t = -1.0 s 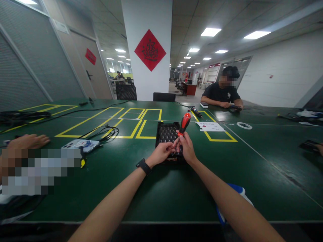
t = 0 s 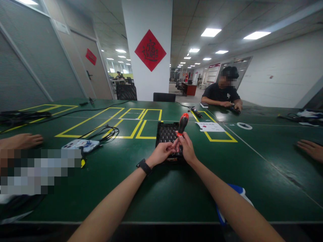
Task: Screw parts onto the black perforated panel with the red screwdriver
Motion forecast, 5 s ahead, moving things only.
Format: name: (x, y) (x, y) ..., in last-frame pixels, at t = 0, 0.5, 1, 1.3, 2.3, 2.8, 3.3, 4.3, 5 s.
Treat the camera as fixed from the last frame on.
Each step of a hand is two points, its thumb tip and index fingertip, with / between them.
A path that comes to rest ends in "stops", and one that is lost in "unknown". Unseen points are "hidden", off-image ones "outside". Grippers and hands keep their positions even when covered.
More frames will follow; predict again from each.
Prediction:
red and black screwdriver: (182, 127) (183, 127) (183, 127) (189, 127) (187, 130) (188, 130) (193, 129) (196, 131) (195, 130)
left hand: (175, 151)/(175, 151) (176, 151)/(175, 151) (175, 151)/(175, 151) (171, 143)/(174, 140) (171, 144)/(173, 141) (171, 143)/(173, 142) (173, 144)/(175, 148) (176, 150)/(175, 148) (176, 146)/(176, 145)
right hand: (182, 136)/(177, 133) (181, 137)/(177, 133) (182, 136)/(177, 133) (185, 135)/(182, 133) (183, 136)/(181, 136) (184, 135)/(182, 135) (189, 135)/(186, 136) (193, 136)/(189, 134) (192, 135)/(189, 134)

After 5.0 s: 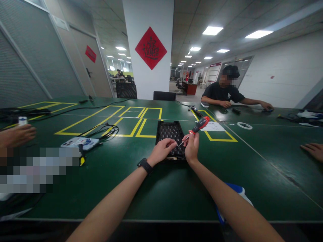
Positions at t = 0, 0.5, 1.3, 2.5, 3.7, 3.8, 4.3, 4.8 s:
red and black screwdriver: (196, 129) (190, 128) (187, 128) (187, 127) (182, 126) stops
left hand: (176, 145)/(176, 144) (175, 142)/(176, 153) (177, 145)/(176, 156) (178, 151)/(177, 152) stops
right hand: (193, 135)/(189, 133) (187, 134)/(184, 135) (185, 135)/(182, 137) (184, 136)/(180, 132) stops

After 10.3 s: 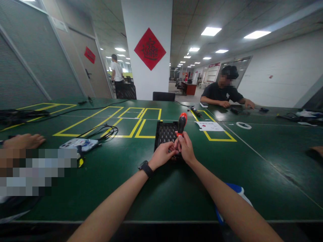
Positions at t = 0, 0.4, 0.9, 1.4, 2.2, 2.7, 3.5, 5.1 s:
red and black screwdriver: (181, 126) (181, 126) (181, 126) (182, 126) (182, 127) (182, 126) (180, 124) (151, 135)
left hand: (177, 152)/(176, 151) (176, 151)/(177, 152) (176, 151)/(178, 152) (176, 151)/(177, 152) (177, 152)/(176, 151) (177, 152)/(176, 151) (176, 148)/(177, 149) (153, 144)/(150, 147)

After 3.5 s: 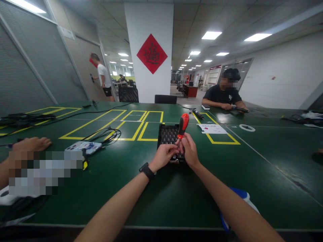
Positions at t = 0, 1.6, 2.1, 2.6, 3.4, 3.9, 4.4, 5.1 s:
red and black screwdriver: (183, 128) (154, 138) stops
black perforated panel: (171, 143) hidden (242, 157) stops
small brass and metal part: (174, 161) hidden (263, 180) (265, 181) hidden hidden (265, 182) (265, 182)
left hand: (179, 152)/(180, 153) (155, 147)/(152, 150) stops

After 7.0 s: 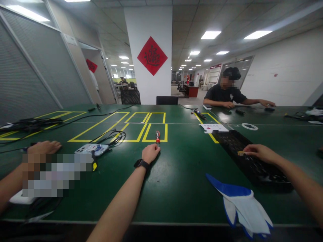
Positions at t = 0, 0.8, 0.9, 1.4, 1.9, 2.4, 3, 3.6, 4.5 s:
red and black screwdriver: (157, 139) (157, 139) (155, 139) (154, 137) (159, 129) (193, 133) (192, 139) (192, 145) (192, 145)
black perforated panel: (245, 156) (236, 150) (218, 149) (176, 150) stops
small brass and metal part: (244, 154) (228, 147) (210, 145) (174, 149) (173, 149) (173, 149) (173, 149) (167, 157) (169, 166)
left hand: (159, 148)/(157, 152) (159, 147)/(157, 151) (159, 146)/(157, 151) (156, 144)/(155, 150) (160, 140)/(158, 147) (167, 144)/(167, 138) (160, 146)/(161, 138) stops
right hand: (247, 153)/(245, 153) (245, 142)/(245, 145) (228, 142)/(228, 146) (190, 145)/(191, 148) (184, 140)/(188, 144) (190, 135)/(191, 141) (181, 142)/(182, 143) (170, 155)/(169, 155) (173, 167)/(171, 166)

